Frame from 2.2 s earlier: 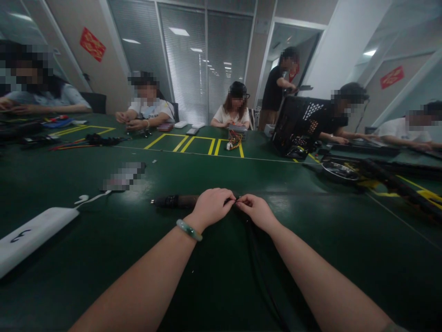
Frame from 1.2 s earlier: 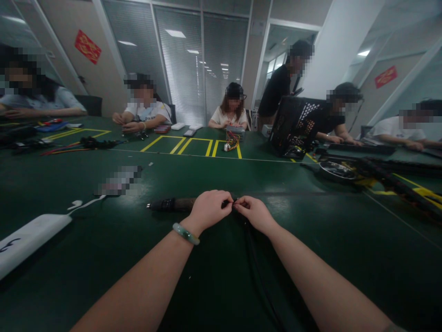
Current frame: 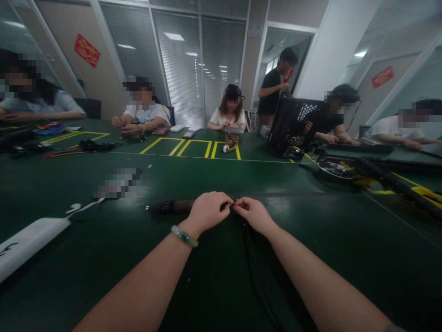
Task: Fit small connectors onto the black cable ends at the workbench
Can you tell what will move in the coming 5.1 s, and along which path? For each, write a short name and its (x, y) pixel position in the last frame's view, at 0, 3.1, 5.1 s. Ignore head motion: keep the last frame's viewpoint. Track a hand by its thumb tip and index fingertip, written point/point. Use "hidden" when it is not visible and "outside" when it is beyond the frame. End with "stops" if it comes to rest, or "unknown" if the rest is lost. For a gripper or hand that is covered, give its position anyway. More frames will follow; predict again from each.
left hand: (230, 206)/(233, 204) (236, 212)/(236, 198) (232, 203)/(233, 190)

